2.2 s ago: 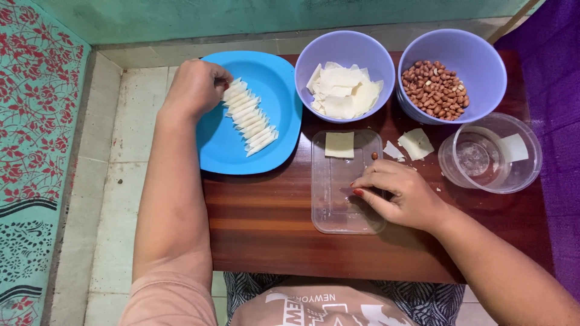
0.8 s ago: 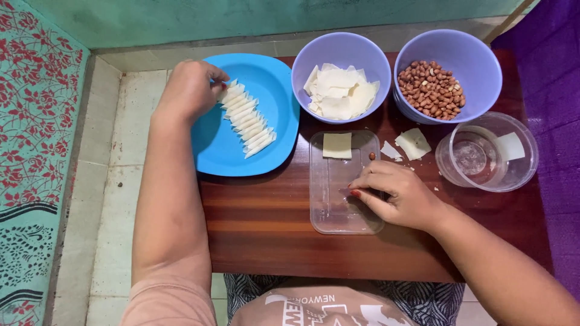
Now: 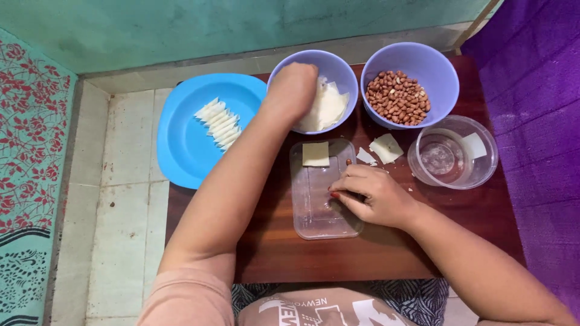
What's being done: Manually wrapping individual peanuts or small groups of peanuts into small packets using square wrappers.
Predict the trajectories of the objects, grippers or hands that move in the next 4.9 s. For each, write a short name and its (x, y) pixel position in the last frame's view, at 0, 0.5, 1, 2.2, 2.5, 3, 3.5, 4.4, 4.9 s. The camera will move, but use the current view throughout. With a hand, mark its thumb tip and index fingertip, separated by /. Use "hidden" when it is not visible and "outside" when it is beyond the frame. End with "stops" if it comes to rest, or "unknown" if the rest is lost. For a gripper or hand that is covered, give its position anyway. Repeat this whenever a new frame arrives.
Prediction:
white pastry wrapper: hidden hidden hidden (303, 88) (319, 89) (328, 192) (323, 194) (325, 190) (330, 191)
left hand: (314, 103)/(317, 88) (327, 111)/(329, 94) (324, 106)/(321, 97) (300, 76)/(305, 74) (310, 83)/(316, 82) (313, 179)/(316, 175) (316, 173)/(322, 173) (318, 182)/(319, 183) (318, 192)/(323, 186)
right hand: (345, 193)/(338, 189) (343, 190)/(338, 189) (339, 191)/(336, 191) (343, 195)/(337, 189) (345, 188)/(339, 183) (355, 176)/(346, 148) (354, 181)/(332, 177) (350, 189)/(340, 193) (422, 169)/(401, 157)

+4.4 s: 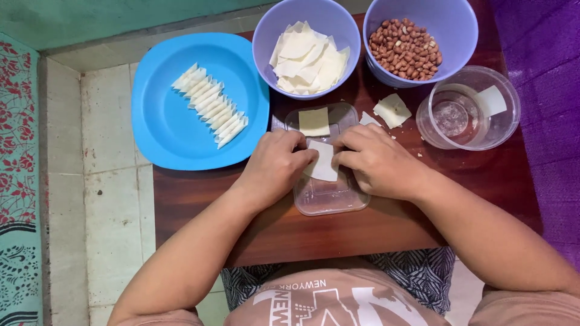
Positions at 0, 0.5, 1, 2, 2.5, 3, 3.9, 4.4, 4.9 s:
left hand: (313, 153)/(315, 155) (314, 164)/(319, 157) (318, 170)/(317, 163) (314, 168)/(316, 166) (328, 186)/(323, 177) (327, 185)/(325, 172) (326, 178)/(325, 170) (326, 175)/(323, 168) (324, 173)/(323, 167)
right hand: (348, 158)/(338, 163) (431, 131)/(407, 118) (416, 34)/(403, 21) (400, 51)/(394, 45) (339, 175)/(339, 167) (339, 173)/(340, 169) stops

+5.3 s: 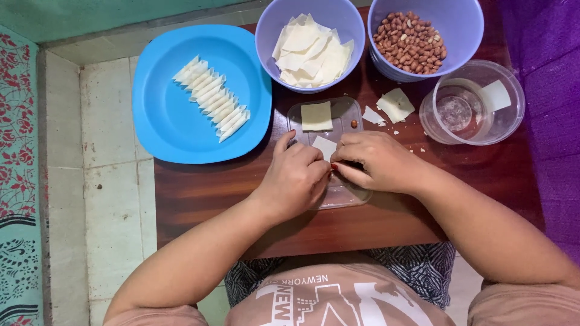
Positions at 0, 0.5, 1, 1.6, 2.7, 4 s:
left hand: (327, 172)/(326, 170) (330, 168)/(325, 164) (329, 166)/(322, 164) (327, 166)/(321, 165) (327, 163)/(323, 161) (322, 162)/(321, 159)
right hand: (339, 166)/(344, 165) (341, 161)/(342, 162) (344, 159)/(336, 155) (342, 159)/(341, 156) (343, 155)/(334, 154) (337, 165)/(340, 159)

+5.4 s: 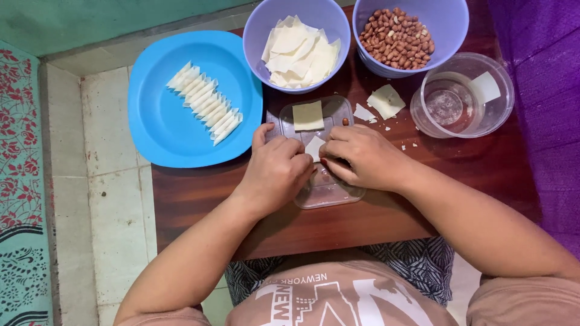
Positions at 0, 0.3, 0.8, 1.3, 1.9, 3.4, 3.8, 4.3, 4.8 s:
left hand: (314, 161)/(306, 162) (312, 165)/(306, 157) (308, 159)/(302, 160) (317, 159)/(313, 154) (318, 157)/(315, 155) (306, 159)/(298, 160) (310, 156)/(314, 159) (310, 157)/(317, 158) (317, 155)/(316, 154)

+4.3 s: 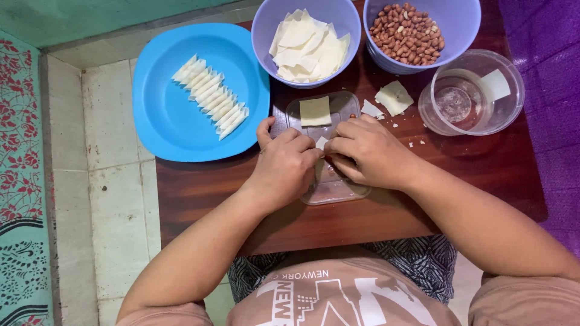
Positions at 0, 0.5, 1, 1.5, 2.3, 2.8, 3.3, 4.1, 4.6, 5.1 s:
white pastry wrapper: (321, 145) (322, 144) (323, 145) (323, 148) (321, 154) (331, 145) (337, 148) (326, 146) (169, 43) (182, 51)
left hand: (314, 154)/(320, 155) (321, 152)/(320, 151) (323, 151)/(319, 150) (321, 150)/(318, 146) (319, 157)/(313, 160) (324, 151)/(332, 142) (328, 153)/(331, 147) (321, 155)/(324, 147) (159, 54)/(154, 45) (169, 56)/(168, 51)
right hand: (331, 155)/(335, 151) (328, 156)/(334, 147) (328, 153)/(334, 149) (330, 150)/(332, 145) (326, 155)/(324, 152) (334, 150)/(336, 146) (331, 159)/(330, 143) (336, 145)/(332, 139) (333, 151)/(329, 142) (331, 157)/(330, 155)

